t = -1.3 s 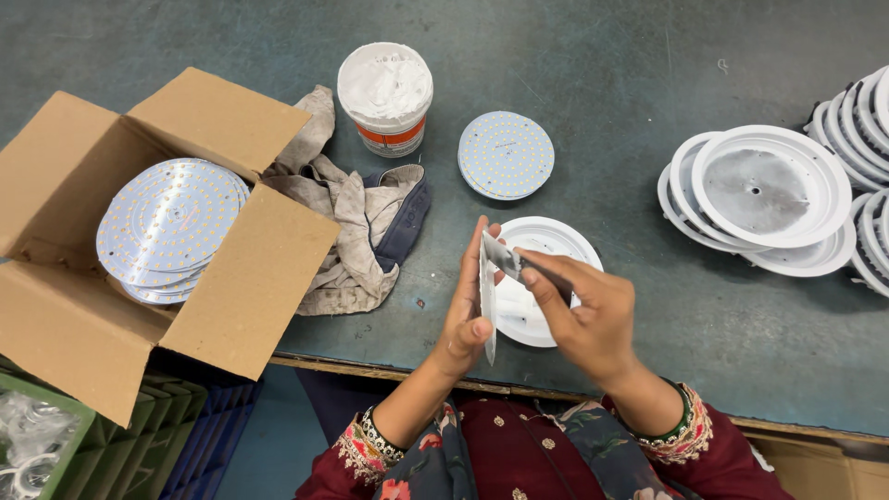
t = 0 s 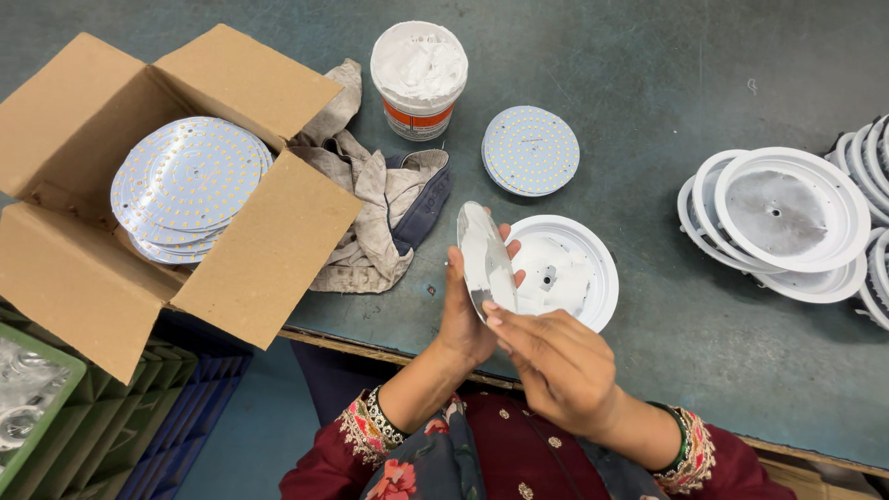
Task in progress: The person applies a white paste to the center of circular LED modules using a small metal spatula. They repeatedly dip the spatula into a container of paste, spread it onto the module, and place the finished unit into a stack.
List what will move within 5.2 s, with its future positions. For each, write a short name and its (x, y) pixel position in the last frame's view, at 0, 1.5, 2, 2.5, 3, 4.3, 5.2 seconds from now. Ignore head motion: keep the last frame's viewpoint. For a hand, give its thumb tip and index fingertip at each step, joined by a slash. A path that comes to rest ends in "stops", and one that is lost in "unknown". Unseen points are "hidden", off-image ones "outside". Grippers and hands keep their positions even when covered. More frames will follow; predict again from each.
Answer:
small metal spatula: (495, 311) (445, 49) (427, 35) (486, 134) (451, 226) (468, 234) (487, 257)
round LED board: (486, 264) (415, 262) (416, 261) (417, 230) (425, 260) (446, 273) (432, 269)
left hand: (444, 254)/(482, 217) (359, 248)/(426, 216) (360, 245)/(428, 213) (352, 217)/(424, 178) (360, 271)/(409, 190) (395, 287)/(435, 199) (366, 247)/(431, 192)
right hand: (510, 341)/(499, 315) (468, 63)/(449, 63) (460, 45)/(442, 47) (507, 135)/(498, 122) (484, 256)/(470, 232) (507, 255)/(493, 235) (522, 272)/(506, 264)

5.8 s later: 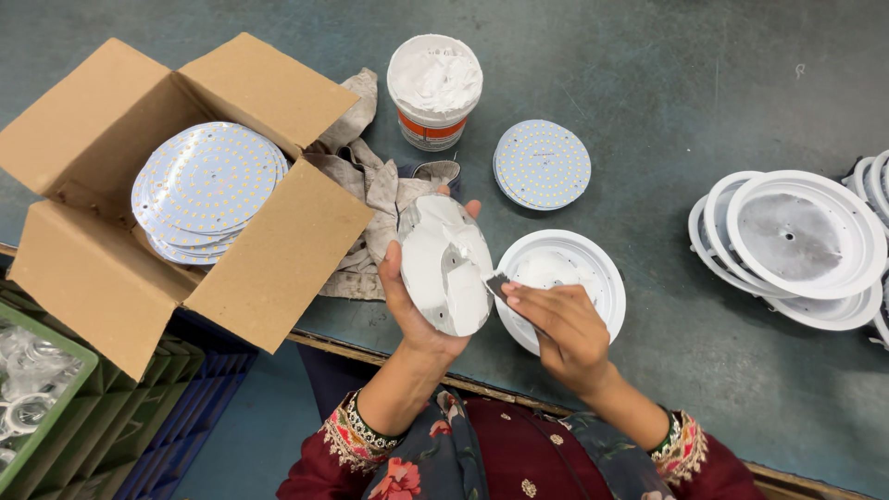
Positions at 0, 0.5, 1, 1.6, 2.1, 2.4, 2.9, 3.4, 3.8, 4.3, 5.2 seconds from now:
small metal spatula: (500, 286) (498, 246) (509, 292) (489, 290) (463, 262) (468, 301) (478, 270) (479, 292) (488, 331) (504, 337) (723, 313)
round LED board: (446, 265) (451, 266) (455, 262) (459, 265) (465, 271) (461, 270) (462, 273) (471, 274) (462, 263) (447, 268) (566, 288)
left hand: (385, 247)/(441, 197) (391, 243)/(457, 194) (399, 241)/(454, 193) (409, 244)/(457, 197) (414, 254)/(458, 202) (406, 256)/(453, 202) (403, 258)/(458, 204) (416, 263)/(463, 205) (411, 258)/(439, 199) (451, 311)/(391, 211) (526, 269)/(507, 224)
right hand: (537, 311)/(515, 298) (531, 263)/(515, 250) (538, 311)/(526, 293) (521, 307)/(508, 293) (495, 288)/(477, 267) (504, 315)/(488, 304) (509, 287)/(496, 273) (514, 313)/(503, 298) (524, 353)/(509, 339) (538, 361)/(529, 350) (747, 335)/(752, 322)

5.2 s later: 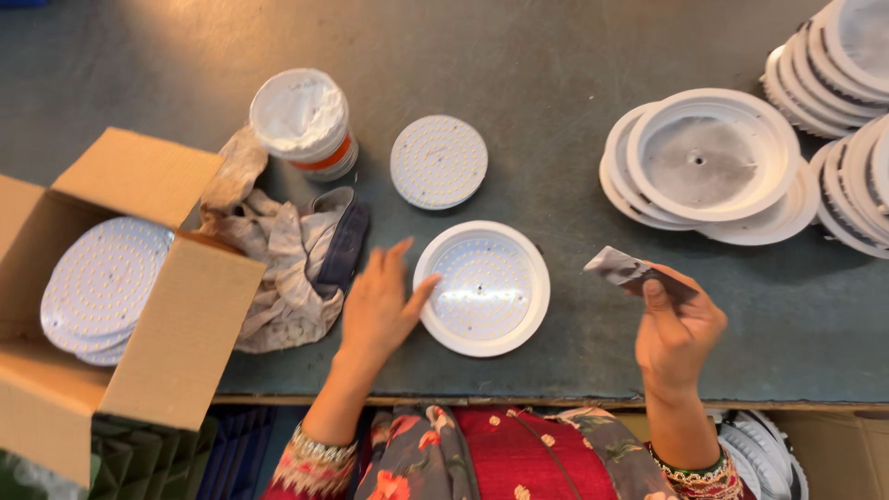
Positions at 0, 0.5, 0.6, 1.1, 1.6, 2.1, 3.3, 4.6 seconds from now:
small metal spatula: (625, 271) (628, 271) (629, 273) (631, 296) (633, 293) (628, 294) (366, 167) (320, 139)
round LED board: (481, 289) (496, 174) (488, 104) outside outside hidden hidden hidden
white round lamp housing: (481, 287) (494, 172) (487, 101) outside outside hidden hidden hidden
white round lamp housing: (713, 154) (713, 154) (713, 154) (713, 154) (672, 160) (484, 276) (443, 303) (435, 300)
left hand: (435, 284)/(408, 246) (429, 186)/(423, 167) (428, 117)/(420, 104) (631, 48)/(634, 43) (669, 113)/(661, 102) (440, 233)/(445, 225) (412, 282)/(415, 266) (413, 280)/(416, 268)
right hand: (651, 286)/(652, 272) (652, 275)/(650, 268) (654, 277)/(650, 270) (653, 299)/(652, 293) (654, 296)/(650, 288) (657, 296)/(650, 276) (392, 171)/(371, 160) (341, 131)/(324, 129)

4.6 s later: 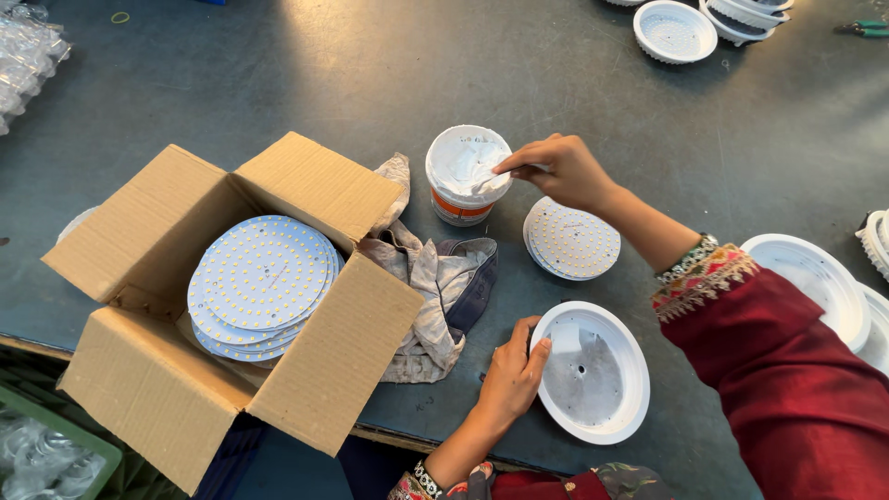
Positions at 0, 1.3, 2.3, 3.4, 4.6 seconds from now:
small metal spatula: (492, 179) (614, 351) (610, 350) (583, 352) (553, 379)
left hand: (546, 339)/(543, 325) (545, 336)/(535, 319) (539, 336)/(533, 320) (536, 333)/(533, 318) (530, 331)/(528, 319)
right hand: (515, 178)/(500, 171) (642, 376)/(626, 355) (639, 372)/(621, 354) (613, 368)/(591, 355) (580, 404)/(555, 390)

